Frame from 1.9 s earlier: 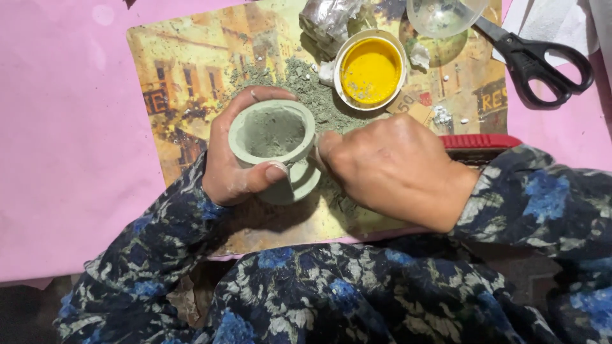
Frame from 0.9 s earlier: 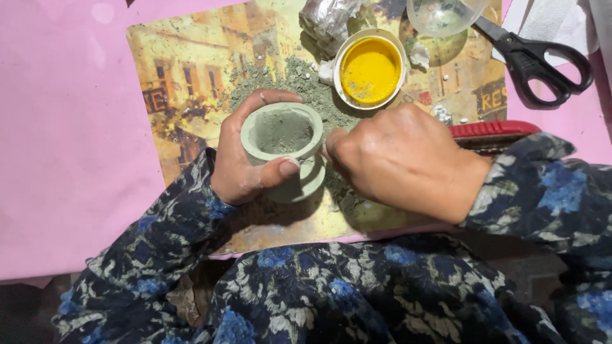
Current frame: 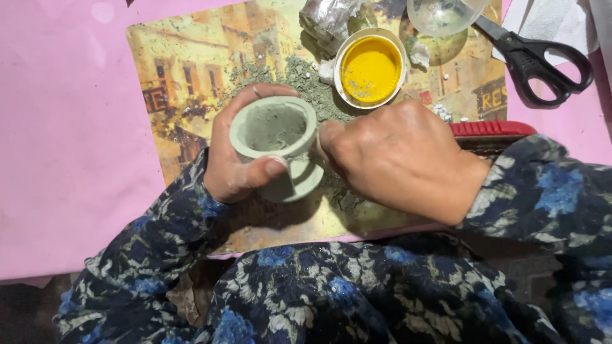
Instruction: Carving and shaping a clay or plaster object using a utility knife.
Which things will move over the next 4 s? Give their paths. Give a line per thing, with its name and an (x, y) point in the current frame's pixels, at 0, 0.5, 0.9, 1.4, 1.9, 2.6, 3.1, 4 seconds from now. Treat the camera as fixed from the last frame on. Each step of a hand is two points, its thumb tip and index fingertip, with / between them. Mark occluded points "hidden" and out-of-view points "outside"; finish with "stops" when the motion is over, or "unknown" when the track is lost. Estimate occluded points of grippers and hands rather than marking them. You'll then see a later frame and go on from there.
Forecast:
gray-green hollow clay cylinder: (276, 146) (283, 137) (264, 94) (291, 142) (280, 151) (296, 148) (289, 144) (285, 143)
red utility knife: (463, 136) (517, 145) (539, 155) (556, 161) (540, 163) (466, 177) (474, 161) (468, 154)
left hand: (281, 163)/(291, 95) (315, 167)/(284, 90) (302, 132)/(319, 107) (313, 198)/(307, 94) (256, 154)/(289, 107) (314, 183)/(295, 114) (313, 169)/(282, 109) (297, 154)/(279, 105)
right hand: (343, 144)/(344, 143) (367, 143)/(398, 145) (392, 152)/(417, 148) (389, 154)/(420, 152) (364, 166)/(408, 165) (358, 163)/(368, 162) (361, 152)/(370, 156) (353, 148)/(363, 151)

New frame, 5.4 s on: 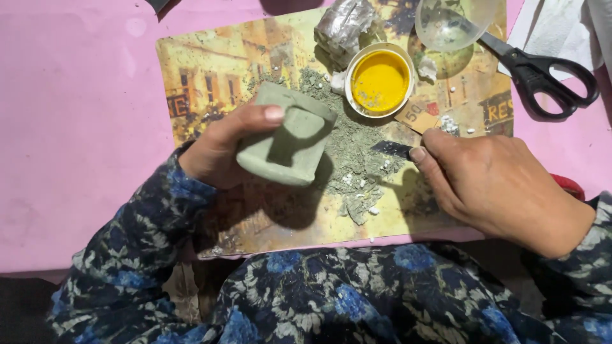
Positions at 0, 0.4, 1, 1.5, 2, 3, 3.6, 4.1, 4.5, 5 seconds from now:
gray-green hollow clay cylinder: (287, 136) (283, 127) (331, 148) (344, 144) (338, 137) (336, 142) (325, 138) (326, 142) (329, 146) (334, 152)
red utility knife: (405, 152) (410, 145) (528, 155) (482, 163) hidden hidden (412, 145) (420, 162) (399, 165) (511, 157)
left hand: (280, 118)/(311, 108) (255, 92)/(296, 96) (320, 109)/(321, 112) (340, 120)/(319, 112) (326, 106)/(313, 108) (323, 117)/(314, 111) (301, 103)/(319, 106) (310, 115)/(312, 112) (316, 118)/(317, 116) (320, 122)/(322, 125)
right hand: (413, 161)/(439, 159) (423, 152)/(443, 152) (386, 152)/(413, 158) (380, 168)/(377, 156) (382, 158)/(375, 150) (380, 157)/(367, 145) (427, 152)/(437, 169) (424, 182)/(415, 140) (420, 191)/(400, 160) (408, 188)/(377, 164)

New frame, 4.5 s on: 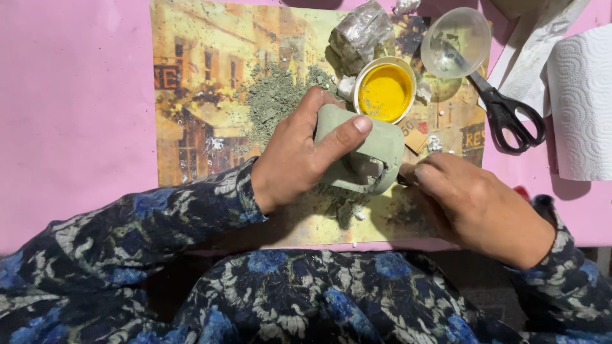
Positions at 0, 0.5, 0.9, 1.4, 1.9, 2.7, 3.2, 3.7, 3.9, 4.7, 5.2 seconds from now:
red utility knife: (405, 179) (508, 182) (506, 186) (496, 191) (502, 189) (493, 188) (492, 189) (490, 187) (490, 189) (490, 182) (494, 184)
left hand: (362, 121)/(344, 121) (362, 126)/(345, 130) (357, 121)/(346, 132) (360, 122)/(345, 133) (355, 116)/(343, 128) (351, 107)/(342, 119) (351, 109)/(343, 123) stops
right hand: (420, 204)/(408, 174) (409, 201)/(389, 175) (410, 200)/(389, 173) (396, 198)/(379, 176) (399, 195)/(385, 173) (392, 192)/(379, 173) (391, 191)/(371, 168) (389, 199)/(375, 180) (393, 194)/(381, 174) stops

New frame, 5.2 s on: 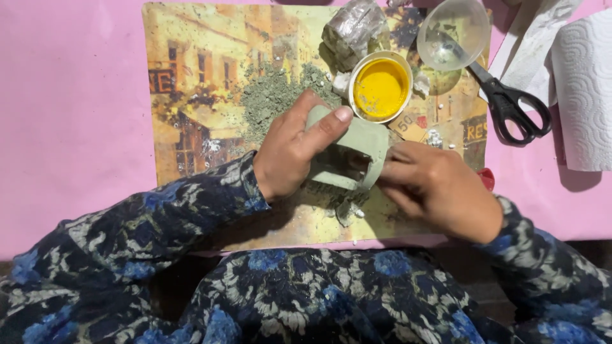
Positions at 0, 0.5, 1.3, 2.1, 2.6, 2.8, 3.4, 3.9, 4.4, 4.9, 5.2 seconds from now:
red utility knife: (485, 179) (477, 180) (480, 180) (408, 177) (404, 173) (408, 171) (397, 179) (396, 174) (400, 174) (401, 174) (471, 176)
right hand: (388, 192)/(371, 173) (381, 194)/(365, 180) (380, 193)/(362, 179) (383, 181)/(371, 169) (378, 184)/(368, 180) (381, 180)/(378, 176) (375, 188)/(364, 180) (376, 182)/(361, 167) (379, 179)/(365, 169) stops

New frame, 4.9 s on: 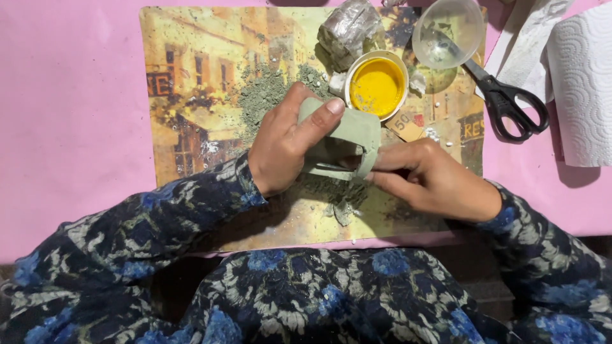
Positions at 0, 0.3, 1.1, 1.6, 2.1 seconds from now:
red utility knife: (398, 173) (468, 173) (464, 166) (462, 168) (463, 173)

